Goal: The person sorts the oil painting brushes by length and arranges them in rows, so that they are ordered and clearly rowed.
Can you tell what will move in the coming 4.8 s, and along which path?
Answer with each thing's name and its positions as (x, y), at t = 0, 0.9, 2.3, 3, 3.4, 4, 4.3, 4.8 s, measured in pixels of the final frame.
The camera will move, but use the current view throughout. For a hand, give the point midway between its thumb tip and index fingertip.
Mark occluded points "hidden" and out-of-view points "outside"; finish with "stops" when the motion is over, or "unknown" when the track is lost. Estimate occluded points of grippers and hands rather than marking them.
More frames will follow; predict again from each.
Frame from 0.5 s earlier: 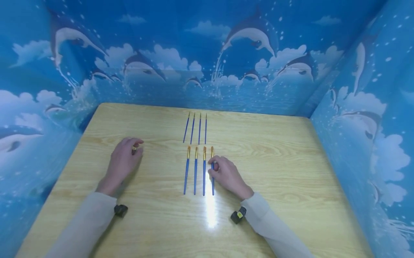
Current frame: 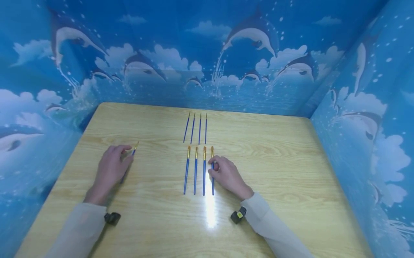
thin blue paintbrush: (130, 161) (129, 160) (132, 155) (154, 142) (178, 136) (205, 130) (210, 129) (212, 130)
left hand: (131, 152) (134, 156) (135, 155) (155, 141) (180, 134) (205, 130) (211, 131) (212, 132)

